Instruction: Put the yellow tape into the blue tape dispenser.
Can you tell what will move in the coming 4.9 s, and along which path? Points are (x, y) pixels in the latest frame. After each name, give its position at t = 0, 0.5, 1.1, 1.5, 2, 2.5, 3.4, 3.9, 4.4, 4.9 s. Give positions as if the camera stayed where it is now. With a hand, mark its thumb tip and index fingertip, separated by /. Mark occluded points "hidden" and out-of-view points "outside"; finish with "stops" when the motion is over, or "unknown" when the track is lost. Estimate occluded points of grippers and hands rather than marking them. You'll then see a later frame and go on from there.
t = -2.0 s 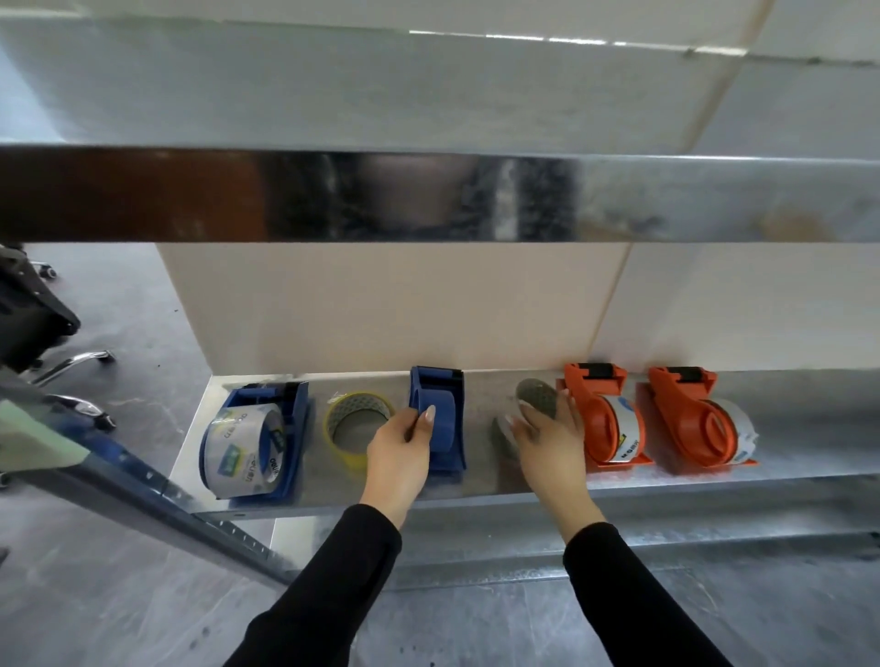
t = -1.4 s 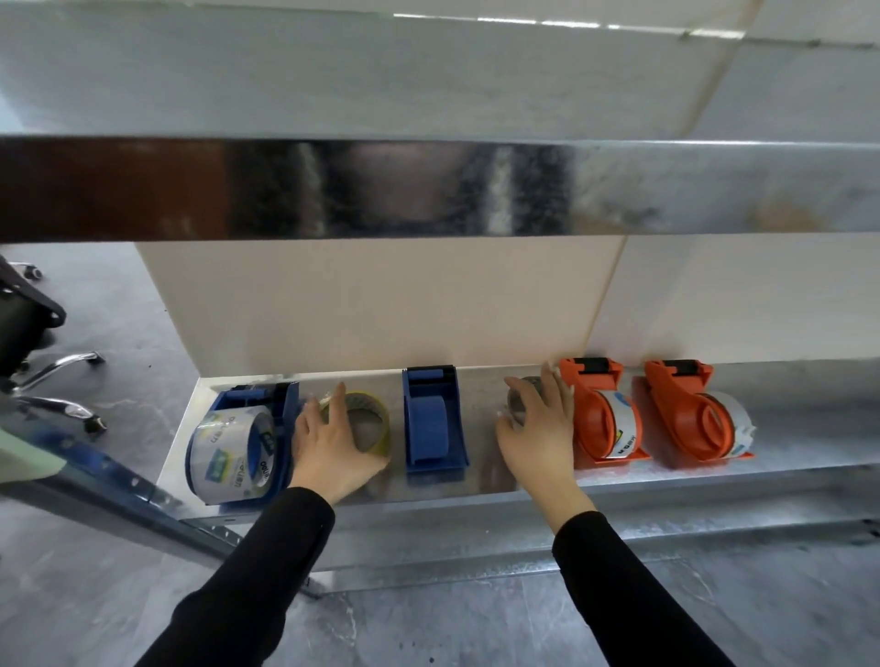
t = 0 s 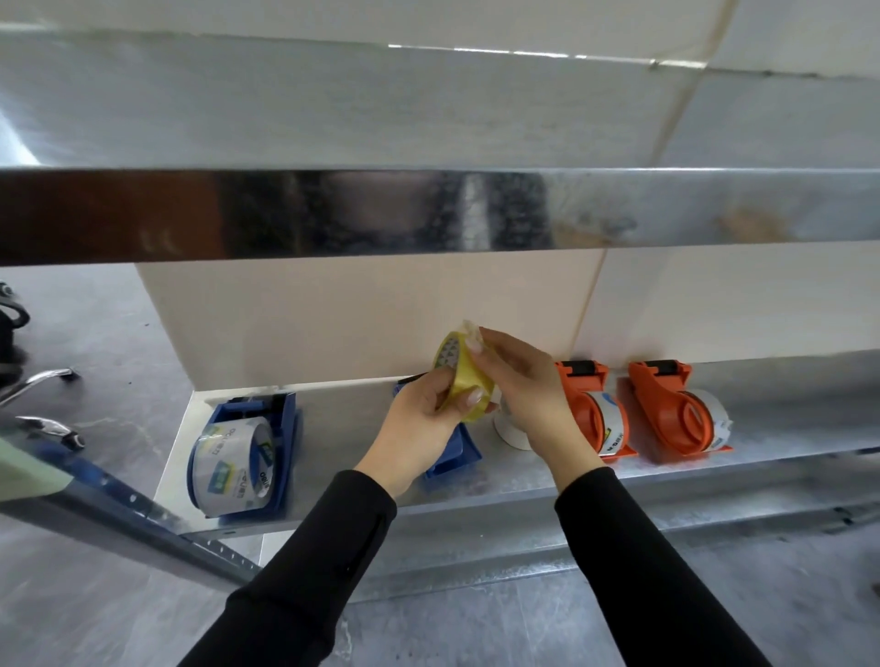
yellow tape roll: (465, 374) (501, 403) (494, 391) (445, 432) (410, 435) (411, 436) (405, 429) (403, 428) (398, 426) (394, 442)
blue tape dispenser: (447, 437) (447, 437) (444, 425) (423, 423) (415, 424) (416, 422) (426, 407) (424, 402) (419, 400) (421, 416)
left hand: (481, 389)/(490, 381) (497, 431)/(497, 430) (443, 377)/(421, 385) (406, 384)/(413, 405) (381, 358)/(413, 398) (439, 427)/(426, 409) (415, 440)/(403, 412) (410, 445)/(398, 407) (407, 445)/(400, 408) (406, 460)/(410, 438)
right hand: (470, 343)/(469, 329) (543, 319)/(522, 338) (468, 383)/(485, 357) (422, 449)/(439, 394) (398, 435)/(406, 396) (452, 366)/(449, 387) (490, 387)/(486, 385) (475, 349)/(490, 344) (473, 325)/(472, 332) (461, 350)/(474, 351)

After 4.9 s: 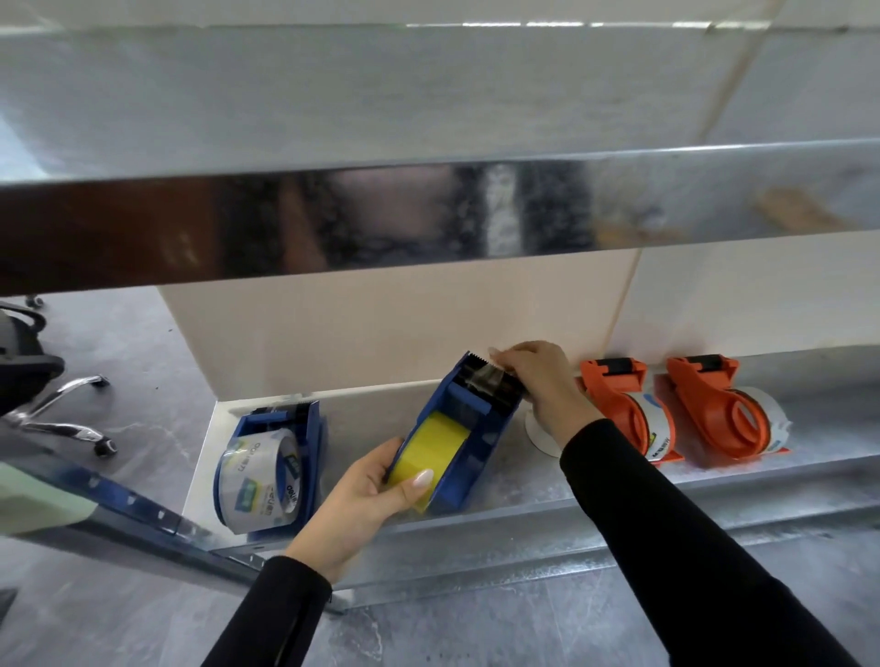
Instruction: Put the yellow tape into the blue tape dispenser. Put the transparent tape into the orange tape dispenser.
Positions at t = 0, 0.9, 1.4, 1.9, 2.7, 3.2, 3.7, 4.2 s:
yellow tape roll: (428, 459) (348, 453) (351, 462) (368, 455) (368, 455) (368, 455) hidden hidden
blue tape dispenser: (457, 432) (362, 451) (363, 449) (371, 439) (371, 439) (371, 439) hidden hidden
empty tape core with green patterned lining: (546, 428) (546, 428) (546, 428) (574, 416) (624, 378) outside outside outside
left hand: (440, 477)/(441, 450) (356, 414)/(361, 423) (359, 430)/(338, 436) (507, 427)/(491, 375) (594, 420)/(562, 359) outside outside outside
right hand: (489, 352)/(504, 353) (382, 406)/(370, 432) (396, 424)/(412, 413) (541, 430)/(585, 382) (562, 409)/(600, 367) outside outside outside

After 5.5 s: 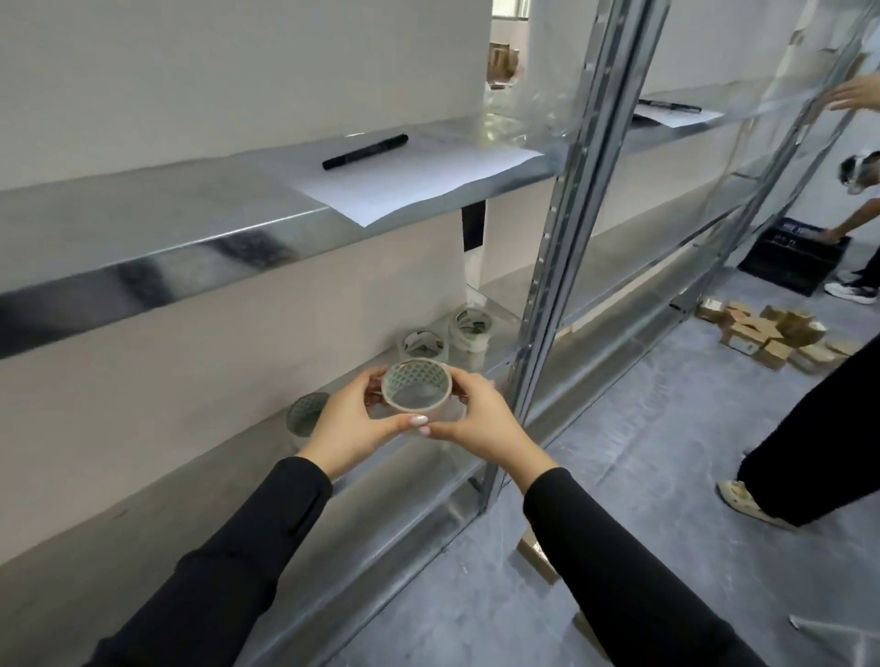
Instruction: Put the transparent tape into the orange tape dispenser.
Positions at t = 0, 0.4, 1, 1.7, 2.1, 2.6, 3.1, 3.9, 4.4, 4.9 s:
empty tape core with green patterned lining: (415, 389) (397, 362) (370, 384) (369, 380) (369, 380) (369, 380) (369, 380) hidden hidden hidden
full transparent tape roll: (422, 348) (422, 348) (422, 348) (423, 354) (419, 337) (314, 356) outside hidden hidden hidden
left hand: (432, 423)/(403, 371) (418, 381)/(387, 355) (376, 399)/(342, 373) (434, 368)/(399, 329) (441, 354)/(407, 320) (362, 369)/(299, 338) outside unknown
right hand: (413, 432)/(424, 373) (405, 394)/(403, 349) (371, 402)/(374, 372) (426, 375)/(435, 348) (428, 360)/(434, 326) (343, 387)/(331, 337) (60, 653)/outside unknown

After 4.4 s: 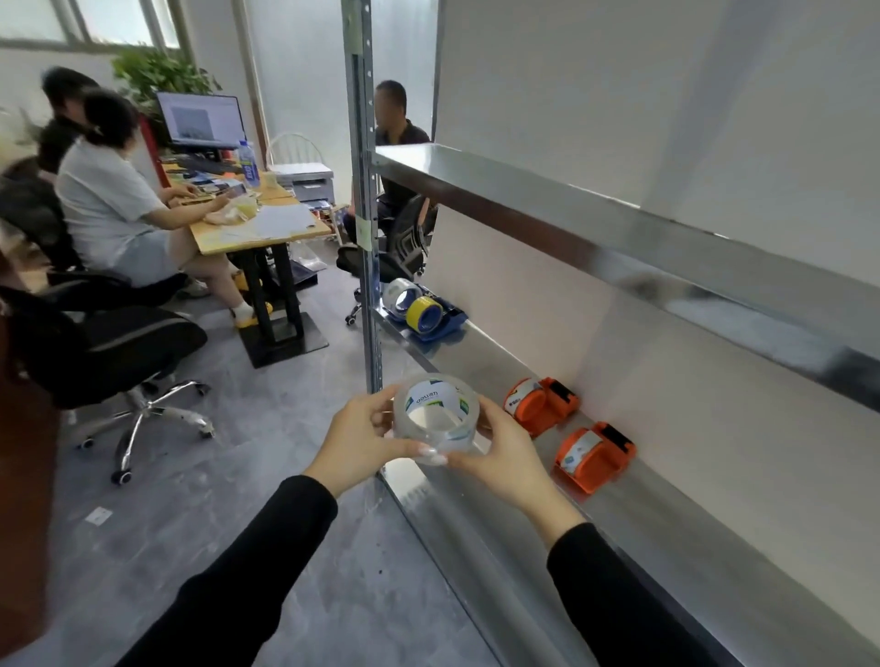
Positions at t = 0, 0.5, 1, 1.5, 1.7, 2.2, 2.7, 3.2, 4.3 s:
full transparent tape roll: (436, 414) (443, 352) (459, 339) stops
orange tape dispenser: (542, 407) (542, 407) (542, 407) (542, 407) (542, 407) (542, 407) (529, 399) (508, 381) (485, 347)
thin white printed tape core: (521, 399) (521, 399) (521, 399) (521, 399) (521, 399) (521, 399) (523, 395) (505, 379) (545, 415)
left hand: (438, 456)/(433, 394) (440, 383)/(443, 342) (451, 361)/(461, 332) (444, 342)/(459, 326) (450, 347)/(460, 322) (446, 353)/(457, 329) (504, 358)/(507, 370) (498, 362)/(510, 365) (482, 349)/(486, 345)
right hand: (434, 458)/(451, 399) (439, 385)/(454, 345) (449, 360)/(469, 337) (448, 355)/(469, 332) (448, 339)/(469, 326) (448, 340)/(471, 336) (528, 366)/(544, 362) (505, 357)/(522, 367) (523, 403)/(565, 409)

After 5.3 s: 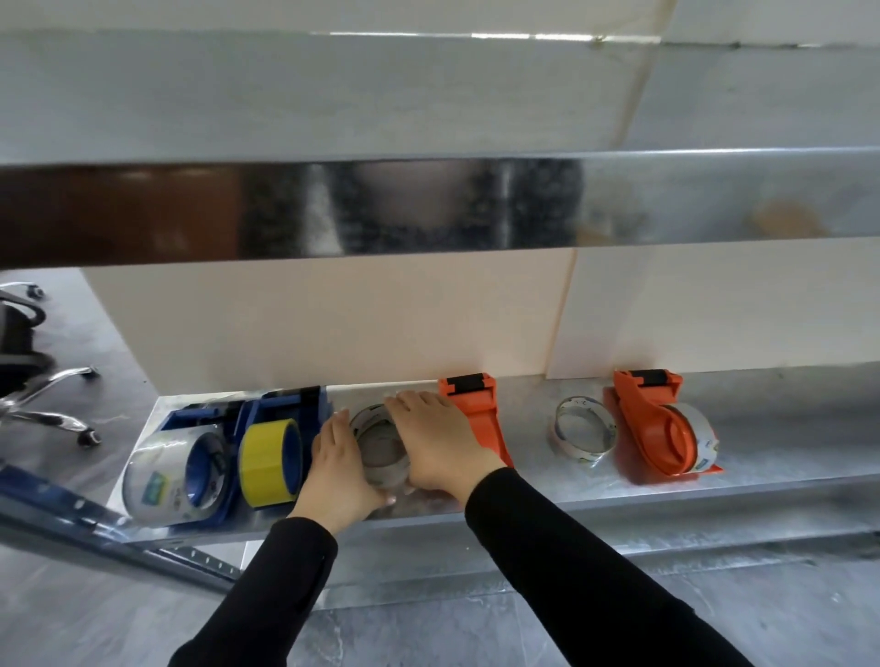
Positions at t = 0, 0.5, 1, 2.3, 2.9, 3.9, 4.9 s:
full transparent tape roll: (380, 444) (397, 408) (518, 396) (523, 432) (508, 445) (474, 459) (450, 459)
orange tape dispenser: (476, 418) (476, 418) (476, 418) (478, 434) (472, 443) (481, 452) (471, 436)
left hand: (408, 489)/(343, 404) (419, 450)/(399, 353) (537, 395)/(544, 390) (467, 392)/(457, 420) (456, 402)/(487, 420) (510, 421)/(500, 426) (469, 490)/(464, 456)
right hand: (401, 465)/(386, 391) (404, 452)/(386, 343) (524, 438)/(519, 353) (505, 455)/(524, 392) (487, 479)/(514, 404) (486, 385)/(489, 401) (531, 352)/(514, 348)

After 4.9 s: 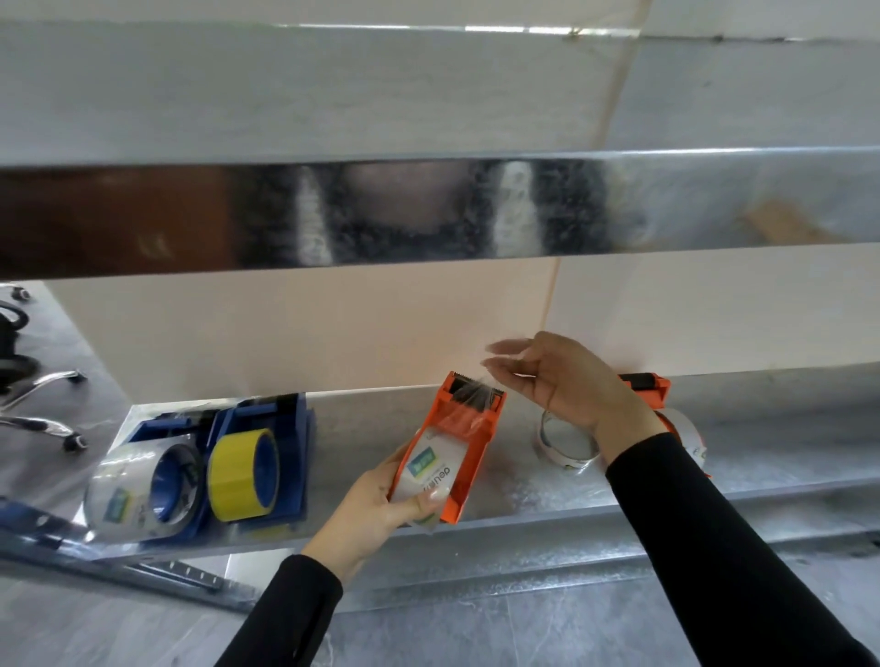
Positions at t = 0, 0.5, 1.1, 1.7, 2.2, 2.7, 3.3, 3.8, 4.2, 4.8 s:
full transparent tape roll: (429, 472) (419, 490) (340, 474) (348, 459) (350, 461) (352, 463) (352, 463) hidden hidden hidden
orange tape dispenser: (451, 447) (443, 459) (354, 440) (359, 449) (372, 446) (372, 446) (372, 446) hidden hidden hidden
thin white printed tape core: (567, 441) (567, 441) (567, 441) (567, 441) (567, 441) (572, 435) (639, 404) outside outside outside
left hand: (447, 504)/(445, 467) (442, 525)/(436, 462) (339, 471)/(360, 452) (359, 430)/(368, 433) (444, 426)/(372, 374) (551, 454)/(536, 416) (633, 448)/(605, 385) outside outside outside
right hand: (514, 359)/(496, 355) (500, 358)/(491, 362) (395, 417)/(361, 446) (394, 432)/(392, 476) (504, 410)/(520, 412) (545, 462)/(604, 412) (610, 434)/(657, 397) outside outside outside

